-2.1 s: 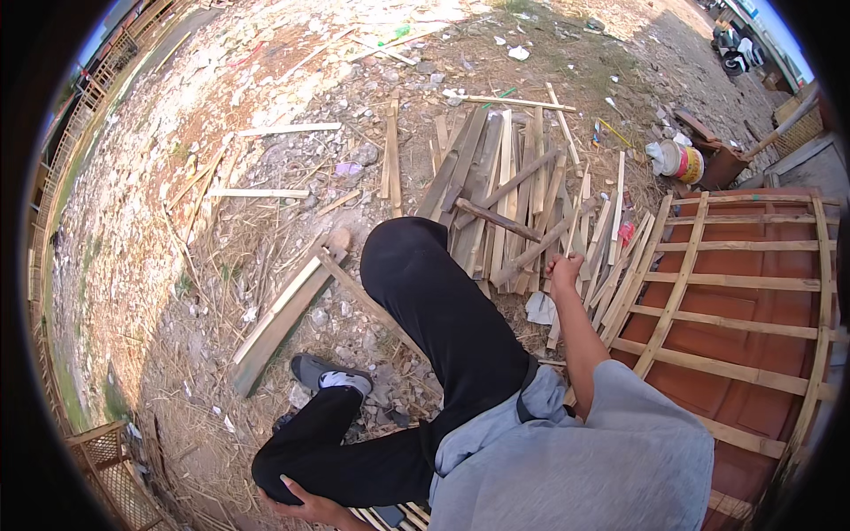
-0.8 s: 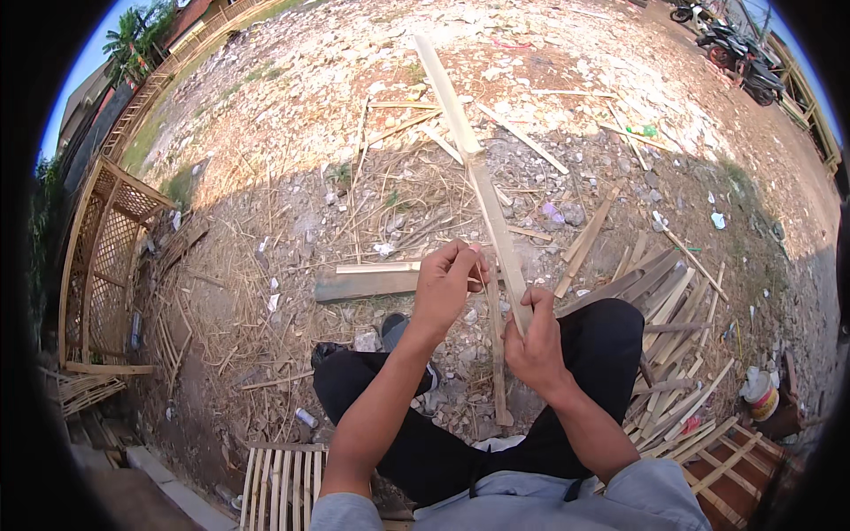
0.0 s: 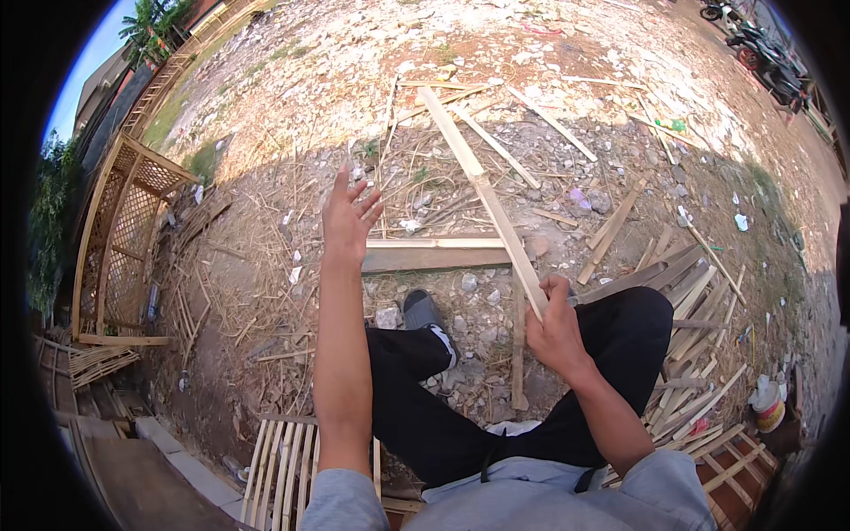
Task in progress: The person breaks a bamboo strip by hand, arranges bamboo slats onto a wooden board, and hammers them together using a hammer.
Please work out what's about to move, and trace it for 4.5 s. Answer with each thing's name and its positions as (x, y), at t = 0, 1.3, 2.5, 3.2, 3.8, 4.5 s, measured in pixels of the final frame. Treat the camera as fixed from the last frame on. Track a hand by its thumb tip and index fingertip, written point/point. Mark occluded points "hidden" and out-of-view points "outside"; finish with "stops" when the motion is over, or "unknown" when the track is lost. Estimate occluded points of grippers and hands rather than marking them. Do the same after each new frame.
long pale bamboo strip: (483, 190) (528, 178) (515, 248) (510, 244) (518, 235) (516, 235)
left hand: (344, 172)/(347, 179) (539, 256)/(527, 226) (459, 301)/(465, 286) (476, 307)/(478, 288) (492, 298)/(492, 280) (493, 295)/(493, 276)
right hand: (534, 309)/(544, 283) (538, 187)/(549, 207) (558, 250)/(569, 252) (536, 248)/(544, 247) (538, 245)/(539, 238) (537, 240)/(541, 241)

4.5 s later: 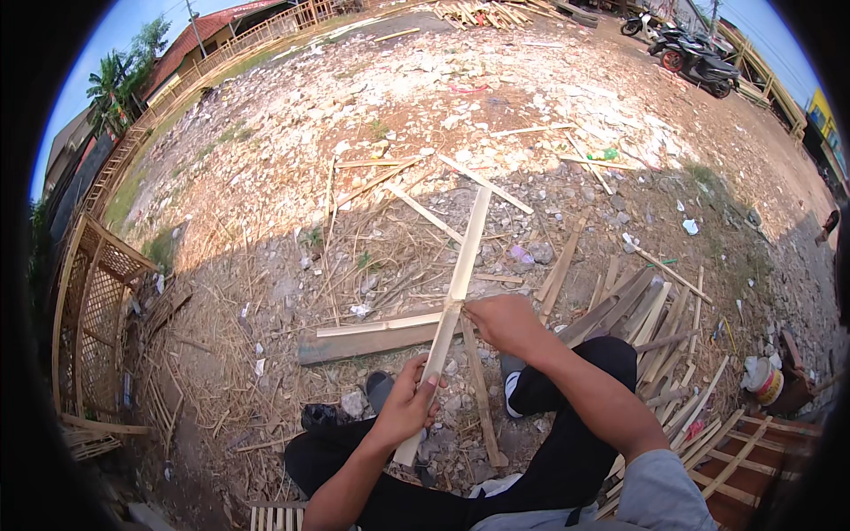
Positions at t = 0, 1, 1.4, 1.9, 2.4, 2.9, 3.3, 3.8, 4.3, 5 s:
long pale bamboo strip: (449, 316) (451, 305) (451, 304) (452, 300) (440, 287) (370, 299) (377, 321) (391, 359) stops
left hand: (435, 376)/(434, 357) (422, 376)/(427, 352) (420, 373)/(427, 351) (423, 372)/(436, 351) (425, 353)/(438, 337) (375, 336)/(376, 322) (379, 351)/(378, 328) (384, 372)/(390, 355) (374, 354)/(394, 369) (411, 365)/(399, 361)
right hand: (472, 316)/(476, 315) (480, 309)/(473, 300) (474, 305)/(469, 299) (473, 296)/(463, 297) (462, 296)/(450, 297) (473, 291)/(474, 278) (540, 275)/(553, 279) (480, 350)/(479, 331) stops

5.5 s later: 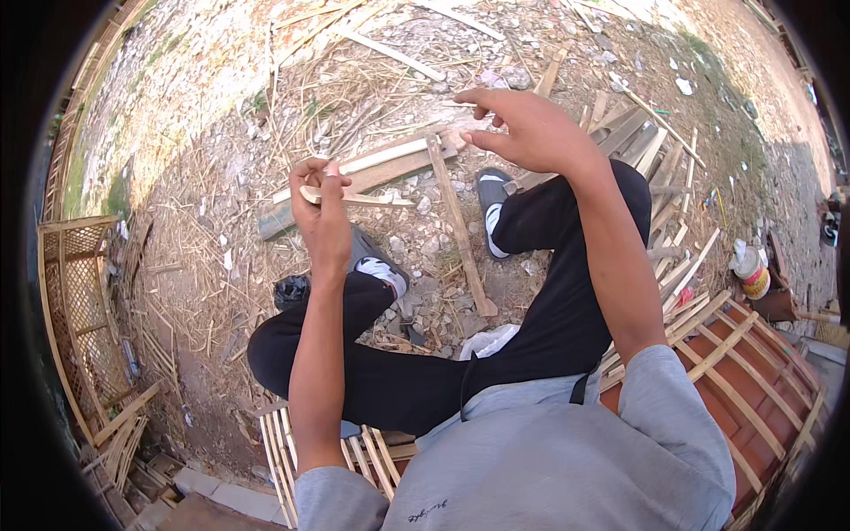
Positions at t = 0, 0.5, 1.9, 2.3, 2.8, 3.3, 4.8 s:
long pale bamboo strip: (356, 199) (383, 198) (297, 193) (295, 194) (298, 192) (249, 200) (295, 200)
hammer with wooden handle: hidden (599, 206) hidden (627, 102) (381, 189) (360, 215) (372, 133)
left hand: (333, 171)/(327, 166) (307, 158)/(321, 155) (236, 191)/(260, 183) (235, 189)/(255, 180) (243, 192)/(261, 192) (227, 185)/(252, 199) (244, 176)/(252, 205)
right hand: (476, 134)/(469, 99) (585, 340)/(592, 333) (596, 207)/(603, 208) (617, 136)/(626, 139) (395, 235)/(409, 239) (367, 247)/(377, 251) (365, 194)/(386, 212)

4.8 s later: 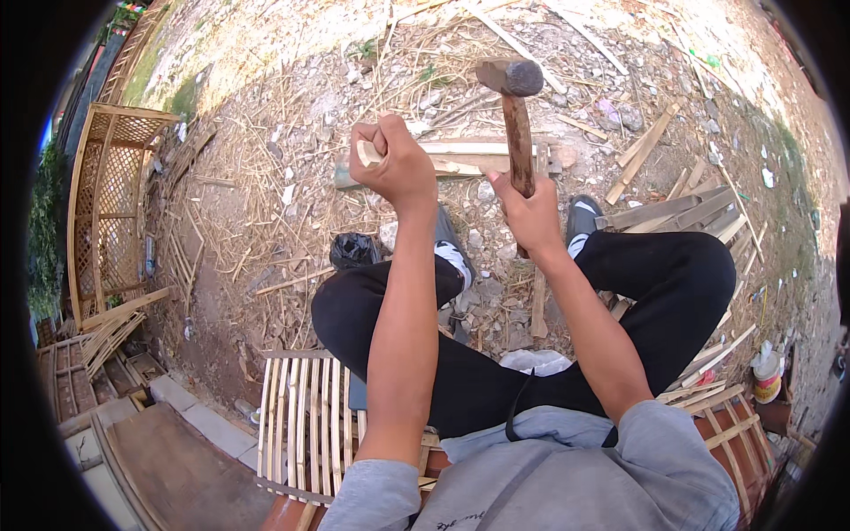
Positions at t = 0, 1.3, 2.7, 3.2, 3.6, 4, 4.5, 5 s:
long pale bamboo strip: (432, 165) (416, 134) (406, 130) (459, 148) (455, 146) (458, 145) (462, 149) (445, 143)
hammer with wooden handle: (517, 126) (534, 175) (495, 192) (501, 211) (493, 196) (497, 196) (512, 226) (504, 188)
left hand: (380, 116)/(380, 151) (440, 96)/(430, 135) (426, 97)/(417, 132) (426, 93)/(414, 128) (434, 91)/(414, 130) (444, 94)/(420, 132) (430, 97)/(409, 137) (414, 92)/(399, 131)
right hand: (493, 184)/(505, 209) (492, 211)/(502, 230) (479, 240)/(486, 247) (495, 251)/(501, 259) (489, 234)/(497, 245) (495, 239)/(502, 248) (510, 258)/(515, 262) (487, 227)/(496, 235)

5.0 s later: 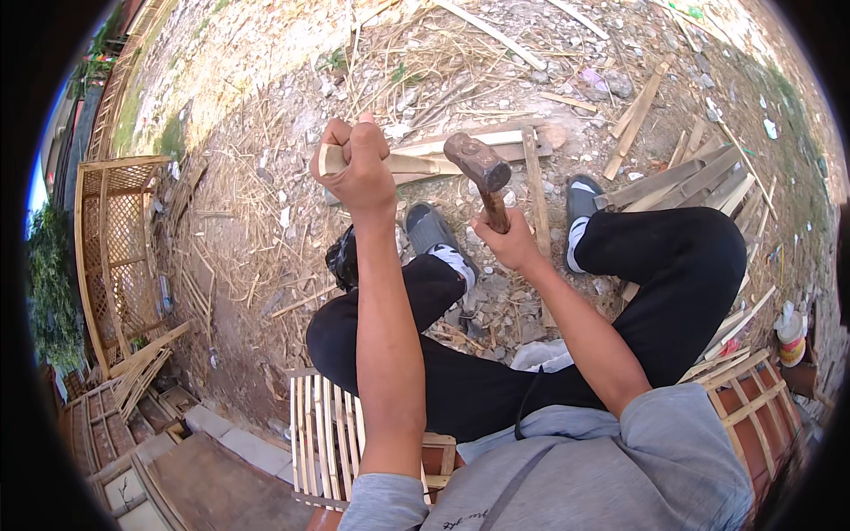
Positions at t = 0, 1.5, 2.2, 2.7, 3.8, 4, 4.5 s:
long pale bamboo strip: (401, 163) (490, 184) (559, 183) (435, 172) (430, 169) (431, 172) (410, 184)
hammer with wooden handle: (487, 186) (671, 186) (632, 179) (615, 147) (480, 190) (479, 169) (472, 187)
left hand: (358, 117)/(351, 162) (218, 227)/(242, 210) (569, 226)/(556, 146) (379, 134)/(403, 136) (359, 165)/(389, 158) (373, 167)/(395, 164) (332, 193)/(359, 188)
right hand: (475, 230)/(486, 236) (650, 191)/(627, 166) (543, 219)/(548, 216) (560, 182)/(574, 203) (483, 236)/(492, 227) (485, 228)/(491, 220) (489, 238)/(491, 224)

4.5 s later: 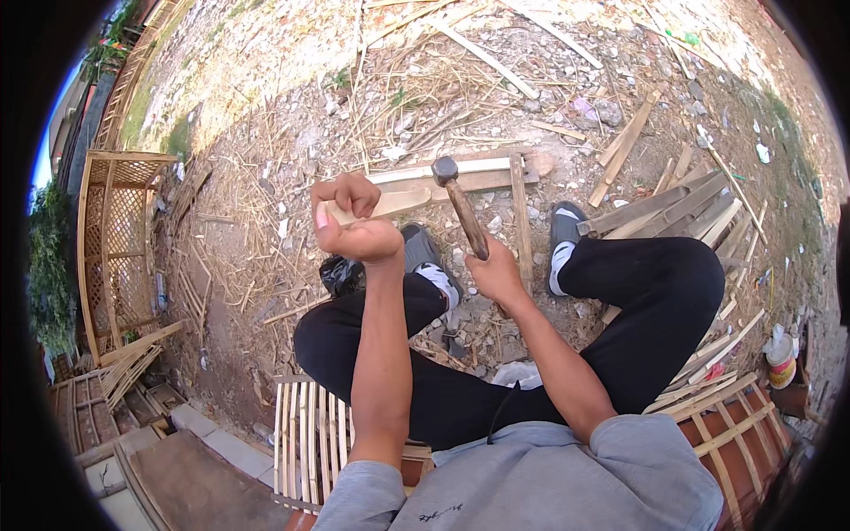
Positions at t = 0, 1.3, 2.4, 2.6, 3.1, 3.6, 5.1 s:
long pale bamboo strip: (396, 202) (435, 185) (420, 189) (408, 191) (434, 186) (412, 192) (413, 182)
hammer with wooden handle: (461, 208) (484, 196) (495, 191) (505, 214) (494, 214) (535, 177) (530, 224)
left hand: (328, 205)/(353, 202) (380, 190)/(401, 194) (371, 192)/(389, 196) (357, 193)/(380, 197) (387, 181)/(404, 183) (357, 187)/(377, 192) (360, 184)/(384, 191)
right hand: (473, 258)/(476, 245) (486, 246)/(488, 238) (466, 243)/(475, 248) (485, 248)/(491, 255) (486, 256)/(493, 261) (471, 227)/(479, 232) (468, 226)/(480, 241)

